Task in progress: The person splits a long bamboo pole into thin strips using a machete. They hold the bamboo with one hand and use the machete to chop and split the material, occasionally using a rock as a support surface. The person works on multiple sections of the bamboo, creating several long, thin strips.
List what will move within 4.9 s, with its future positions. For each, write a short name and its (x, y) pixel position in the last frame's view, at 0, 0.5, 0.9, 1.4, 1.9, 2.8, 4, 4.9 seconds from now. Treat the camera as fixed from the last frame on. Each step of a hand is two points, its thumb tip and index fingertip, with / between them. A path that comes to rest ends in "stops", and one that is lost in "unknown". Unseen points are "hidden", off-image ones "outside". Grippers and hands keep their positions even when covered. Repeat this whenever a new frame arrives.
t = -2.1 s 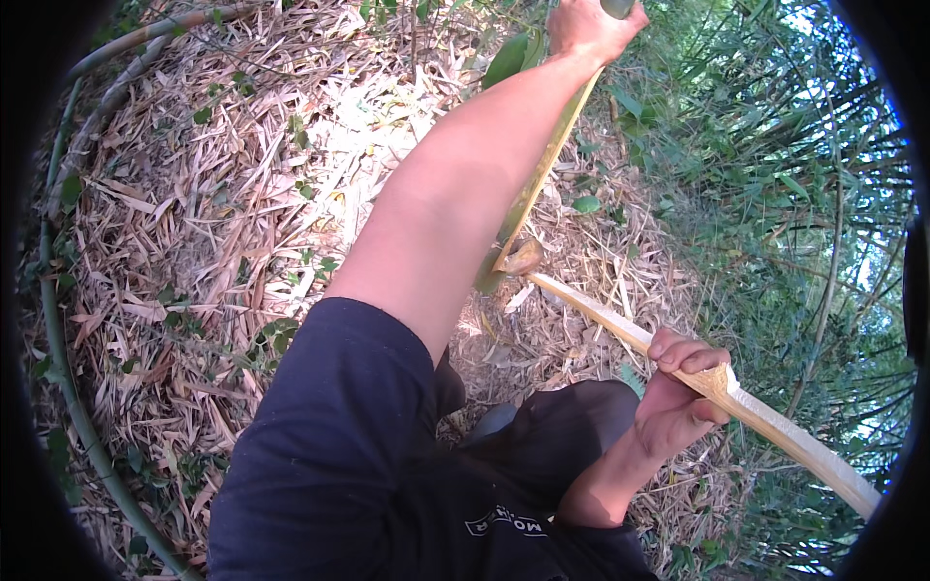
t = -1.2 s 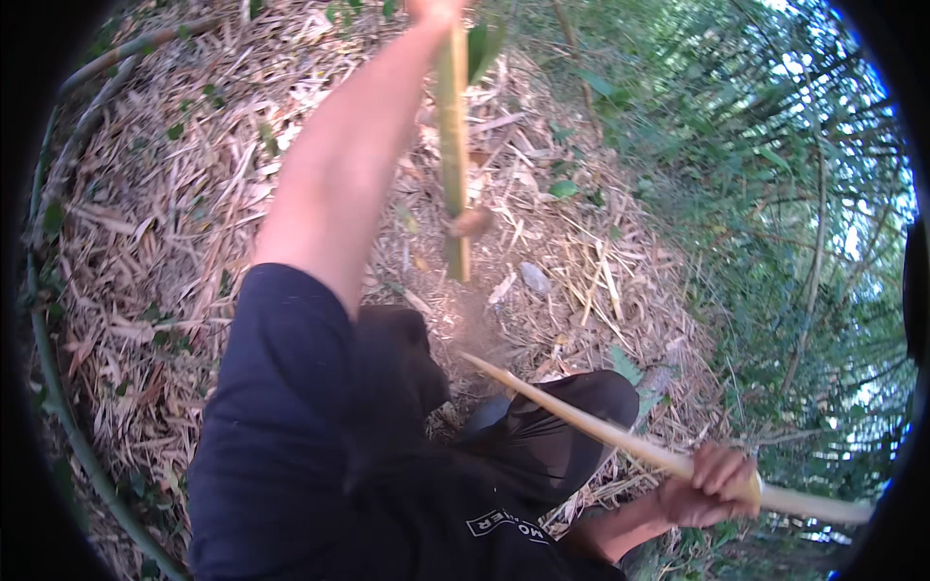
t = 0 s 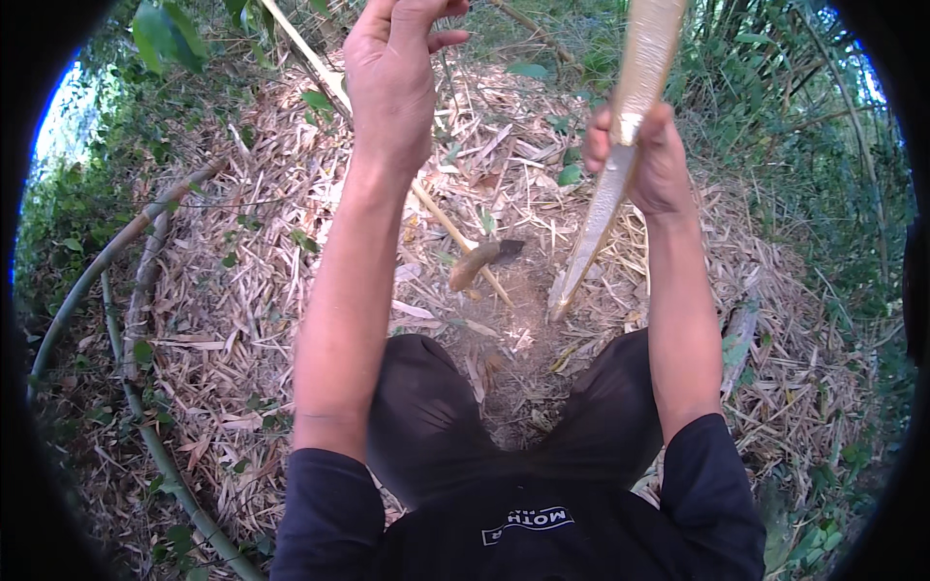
split bamboo strip: (628, 123) (439, 82) (338, 87) (288, 138) (338, 119) (334, 154) (341, 175) (351, 152)
machete with wooden handle: (491, 254) (491, 254) (491, 254) (518, 300) (527, 309) (527, 264) (524, 271) (508, 256)
left hand: outside outside (177, 26)/(267, 12) (133, 131)/(190, 98) (239, 99)/(290, 96) (200, 136)/(265, 132) (213, 149)/(265, 157) (233, 136)/(307, 139)
right hand: (667, 112)/(592, 127) (459, 127)/(460, 147) (494, 264)/(507, 281) (488, 335)/(524, 335) (515, 325)/(518, 324) (527, 339)/(536, 331) (520, 271)/(516, 279) (506, 278)/(506, 291)

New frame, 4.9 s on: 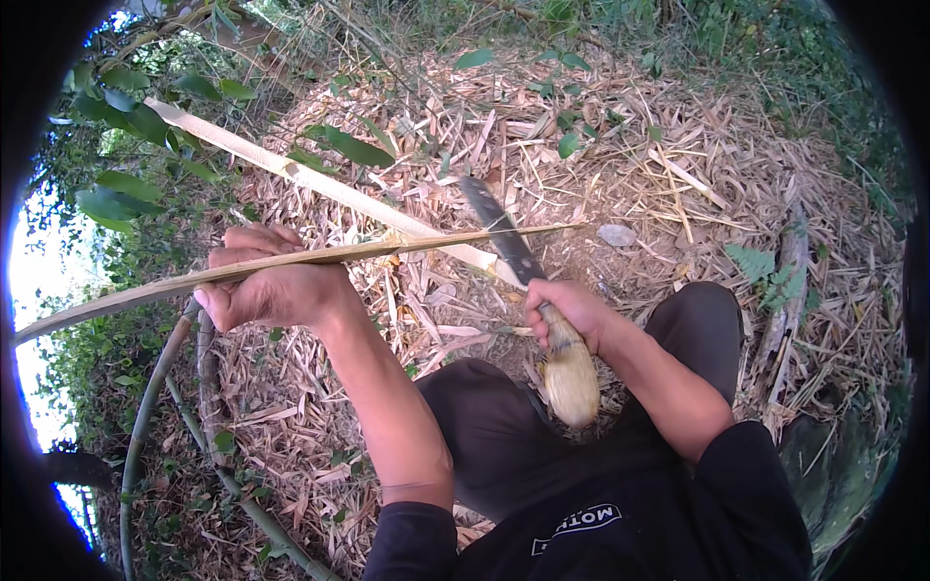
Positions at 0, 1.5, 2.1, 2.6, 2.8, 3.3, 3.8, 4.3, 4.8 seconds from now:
split bamboo strip: (302, 259) (325, 265) (310, 281) (360, 295) (364, 301) (362, 311) (380, 331) (369, 326) (345, 311)
machete with wooden handle: (523, 269) (542, 256) (522, 240) (473, 271) (447, 273) (441, 292) (450, 297) (414, 305) (510, 256)
left hand: (191, 303)/(257, 266) (179, 332)/(256, 276) (163, 347)/(232, 297) (137, 440)/(181, 348) (140, 459)/(189, 357) (122, 467)/(181, 377) (111, 431)/(179, 418) (107, 462)/(172, 385) (96, 404)/(158, 357)
right hand: (525, 296)/(529, 310) (538, 282)/(539, 291) (529, 290)/(540, 274) (518, 326)/(528, 302) (512, 333)/(522, 309) (512, 339)/(525, 316) (527, 347)/(538, 319) (519, 332)/(528, 307) (537, 302)/(547, 288)

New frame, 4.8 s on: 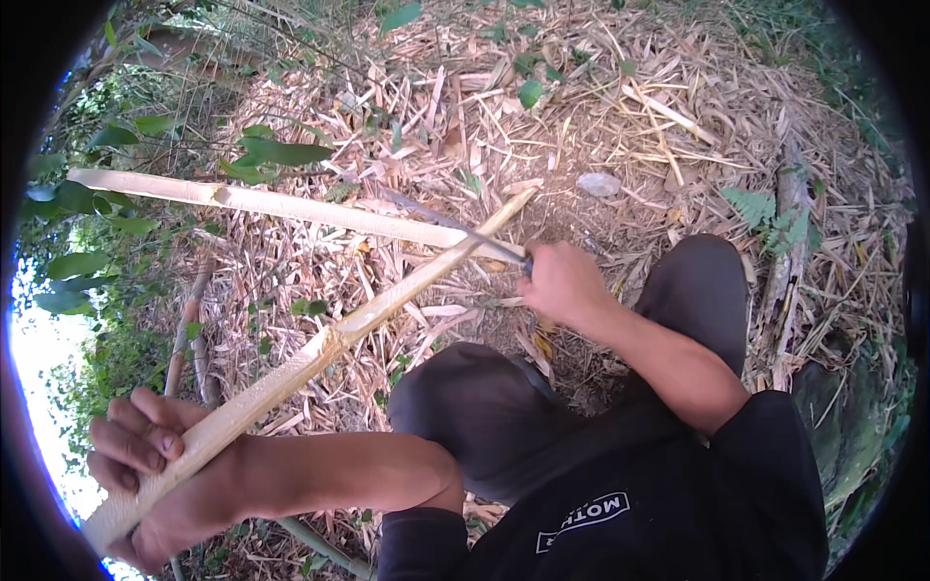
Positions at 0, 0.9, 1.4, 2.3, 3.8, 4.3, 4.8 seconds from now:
split bamboo strip: (298, 370) (383, 280) (414, 290) (397, 322) (433, 338) (427, 337) (442, 335)
machete with wooden handle: (480, 240) (606, 224) (684, 253) stops
left hand: (122, 549)/(145, 485) (123, 344)/(134, 337) (208, 345)/(237, 359) (192, 386)/(219, 390) (199, 410)/(221, 401) (180, 414)/(205, 413) (199, 414)/(209, 399)
right hand: (518, 288)/(527, 268) (631, 259)/(639, 255) (678, 268)/(680, 277) (571, 258)/(574, 236) (588, 263)/(596, 256) (588, 263)/(596, 258) (603, 255)/(598, 251)

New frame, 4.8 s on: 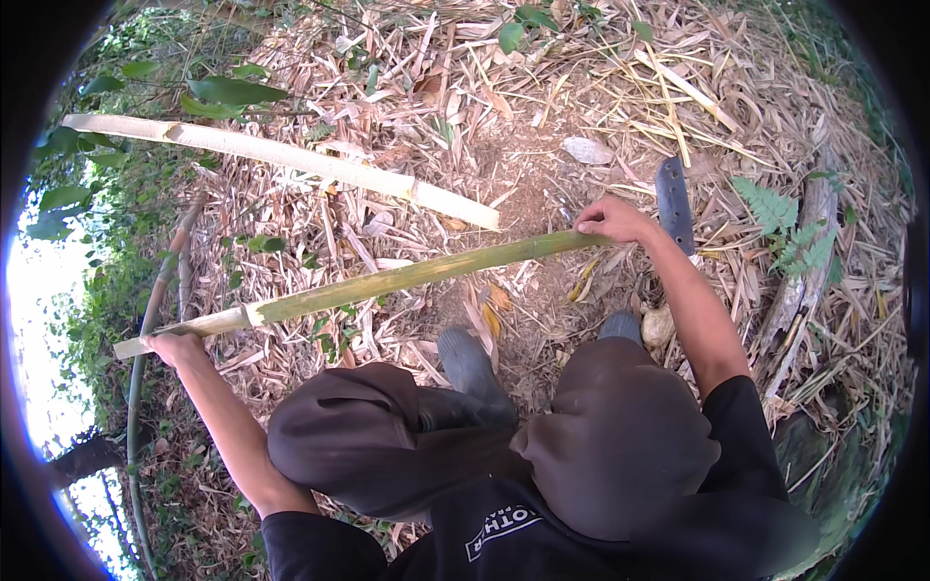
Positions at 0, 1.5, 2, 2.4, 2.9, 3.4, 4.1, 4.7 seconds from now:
split bamboo strip: (363, 288) (462, 299) (482, 274) (507, 250) (524, 240) (535, 162) (901, 252) (861, 430)
machete with wooden handle: (676, 240) (676, 240) (676, 240) (676, 240) (680, 245) (776, 305) (782, 561) hidden
left hand: (139, 335)/(155, 322) (287, 403)/(298, 402) (266, 319)/(274, 320) (445, 250)/(434, 243) (526, 250)/(520, 230) (531, 174)/(523, 169) (903, 263)/(898, 253) (848, 490)/(854, 480)
right hand: (579, 232)/(575, 227) (636, 212)/(639, 206) (642, 196)/(644, 190) (682, 180)/(691, 164) (661, 295)/(684, 289) (720, 335)/(732, 328) (748, 527)/(741, 539) outside

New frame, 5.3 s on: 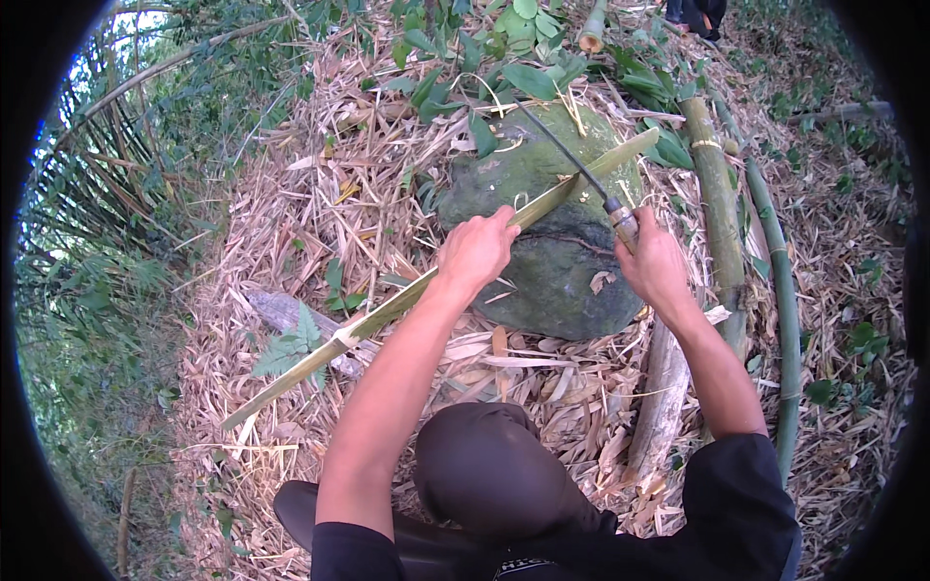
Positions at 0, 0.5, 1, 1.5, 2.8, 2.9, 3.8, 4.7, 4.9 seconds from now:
split bamboo strip: (433, 280) (459, 311) (421, 309) (414, 329) (440, 304) (436, 310) (431, 319) (431, 309) (426, 307)
machete with wooden handle: (589, 177) (584, 181) (610, 166) (605, 128) (603, 171) (593, 177) (608, 179) (596, 183) (593, 177)
left hand: (514, 229)/(506, 219) (496, 272)/(478, 282) (490, 267)/(459, 269) (502, 269)/(471, 275) (493, 267)/(476, 272) (493, 262)/(479, 271) (500, 266)/(483, 270) (490, 245)/(475, 280) (484, 243)/(471, 275)
right hand: (622, 239)/(638, 219) (620, 244)/(633, 224) (639, 235)/(653, 225) (636, 206)/(649, 192) (633, 239)/(645, 229) (632, 240)/(644, 230) (634, 220)/(644, 207) (627, 238)/(635, 226) (628, 238)/(639, 226)

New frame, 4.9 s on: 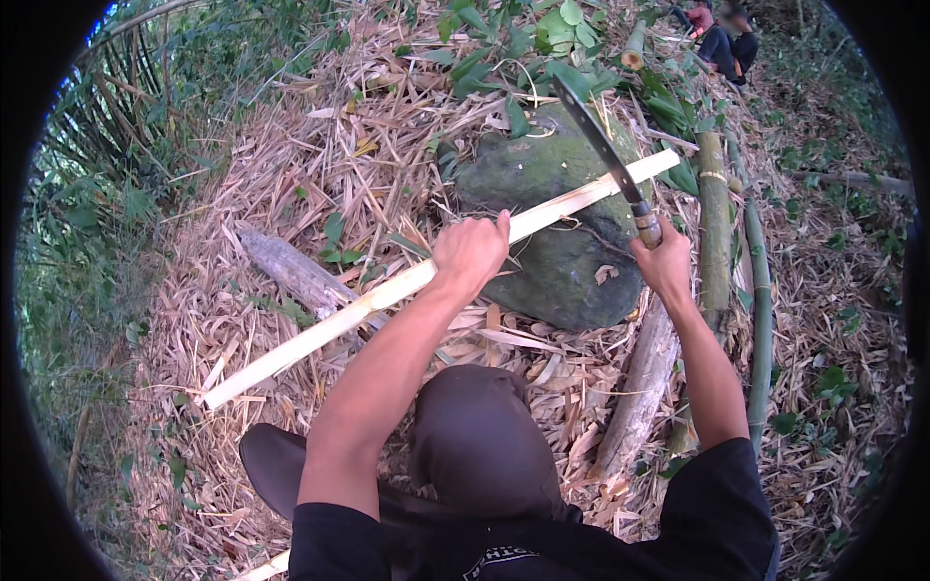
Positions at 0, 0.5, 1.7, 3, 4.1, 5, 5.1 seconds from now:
split bamboo strip: (436, 267) (423, 246) (446, 272) (432, 287) (429, 279) (426, 274) (420, 271)
machete with wooden handle: (619, 174) (673, 118) (610, 171) (585, 163) (605, 151) (591, 171) (589, 161)
left hand: (506, 214)/(484, 245) (495, 191)/(472, 224) (510, 220)/(488, 243) (501, 218)/(485, 252) (485, 219)/(470, 252) (495, 210)/(479, 242) (492, 205)/(475, 236)
right hand: (638, 237)/(649, 229) (670, 184)/(677, 180) (635, 225)/(646, 217) (623, 216)/(633, 199) (629, 213)/(638, 205) (621, 227)/(632, 213) (617, 218)/(626, 213)

